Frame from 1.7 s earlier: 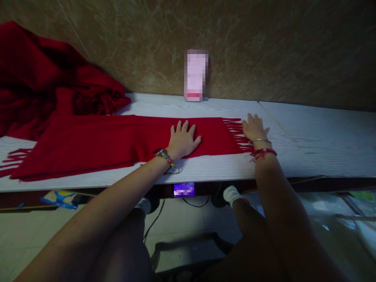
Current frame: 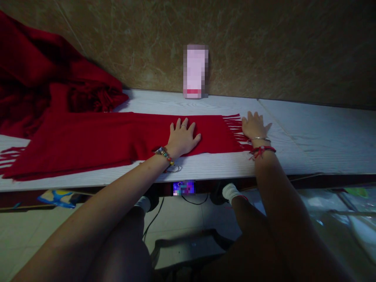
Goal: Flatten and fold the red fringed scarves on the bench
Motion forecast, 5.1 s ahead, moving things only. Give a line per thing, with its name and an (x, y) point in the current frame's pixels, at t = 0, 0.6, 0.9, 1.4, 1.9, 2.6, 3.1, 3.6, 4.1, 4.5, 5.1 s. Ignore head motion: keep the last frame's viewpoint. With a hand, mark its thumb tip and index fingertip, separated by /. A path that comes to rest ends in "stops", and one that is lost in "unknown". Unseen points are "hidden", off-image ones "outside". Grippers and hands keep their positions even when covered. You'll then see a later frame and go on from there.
left hand: (200, 134)/(194, 123) (201, 134)/(194, 123) (200, 134)/(194, 123) (201, 134)/(194, 124) (210, 153)/(215, 140) (196, 133)/(193, 124) (197, 133)/(194, 124) unknown
right hand: (242, 118)/(245, 113) (256, 130)/(256, 123) (237, 138)/(234, 127) (263, 136)/(258, 128) (240, 149)/(233, 138) (214, 136)/(212, 123) (231, 134)/(229, 125) (211, 137)/(208, 126) (234, 132)/(233, 124) (215, 137)/(212, 126) (241, 129)/(243, 121)

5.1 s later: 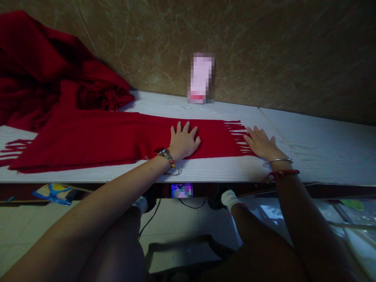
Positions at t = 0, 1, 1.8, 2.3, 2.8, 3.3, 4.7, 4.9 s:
right hand: (242, 135)/(244, 128) (230, 131)/(229, 124) (226, 135)/(223, 127) (215, 136)/(212, 126) (229, 131)/(230, 124) (220, 137)/(218, 128) (244, 133)/(245, 127) (227, 132)/(226, 124)

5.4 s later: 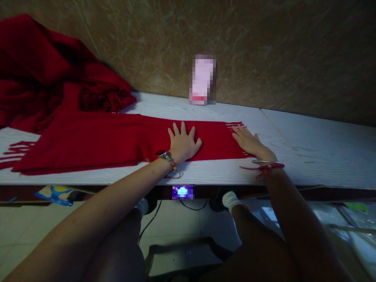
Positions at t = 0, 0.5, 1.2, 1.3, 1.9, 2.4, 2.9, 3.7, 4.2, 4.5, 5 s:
right hand: (232, 134)/(230, 127) (218, 132)/(215, 124) (226, 139)/(224, 130) (227, 144)/(223, 136) (246, 139)/(245, 131) (230, 145)/(225, 136) (246, 141)/(243, 132) (261, 152)/(252, 145) (225, 146)/(222, 132) (240, 143)/(238, 134) (216, 139)/(213, 128)

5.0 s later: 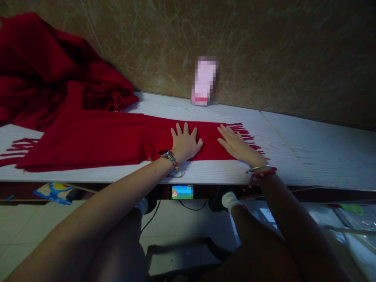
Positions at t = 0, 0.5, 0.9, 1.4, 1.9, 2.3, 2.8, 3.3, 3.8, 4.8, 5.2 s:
right hand: (217, 140)/(214, 128) (217, 143)/(214, 133) (234, 147)/(229, 135) (232, 142)/(228, 131) (173, 138)/(171, 126) (171, 139)/(168, 128) (172, 138)/(166, 127) (175, 139)/(162, 128) (172, 138)/(169, 127) (208, 135)/(206, 127) (249, 135)/(247, 130)

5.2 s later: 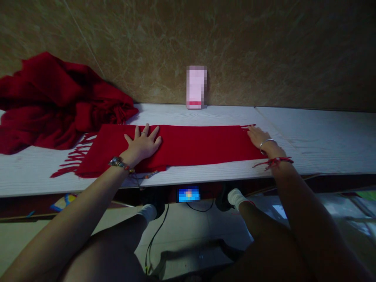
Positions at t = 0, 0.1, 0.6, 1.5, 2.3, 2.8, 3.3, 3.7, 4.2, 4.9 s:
folded red fringed scarf: (168, 146) (168, 146) (168, 146) (168, 146) (166, 147) (179, 147) (208, 145) (211, 145) (209, 144) (208, 144)
left hand: (159, 135)/(157, 127) (162, 135)/(158, 126) (188, 150)/(186, 139) (187, 150)/(186, 139) (151, 140)/(147, 131) (128, 130)/(122, 124) (132, 129)/(133, 119) (146, 138)/(144, 127) (147, 139)/(147, 129) (160, 137)/(153, 122)
right hand: (246, 132)/(244, 127) (246, 128)/(244, 124) (215, 154)/(211, 143) (239, 135)/(235, 126) (201, 145)/(199, 134) (212, 145)/(210, 134) (237, 143)/(232, 133) (230, 141)/(228, 127) (171, 167)/(164, 153) (167, 153)/(164, 145)

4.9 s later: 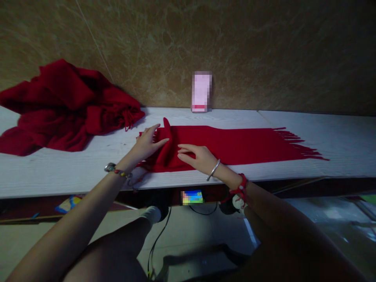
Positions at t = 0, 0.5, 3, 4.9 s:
folded red fringed scarf: (216, 146) (215, 146) (220, 146) (176, 152)
left hand: (167, 140)/(160, 125) (166, 137)/(173, 133) (161, 149)/(169, 139) unknown
right hand: (176, 155)/(172, 148) (181, 152)/(181, 151) (266, 147)/(262, 139) (196, 171)/(189, 162)

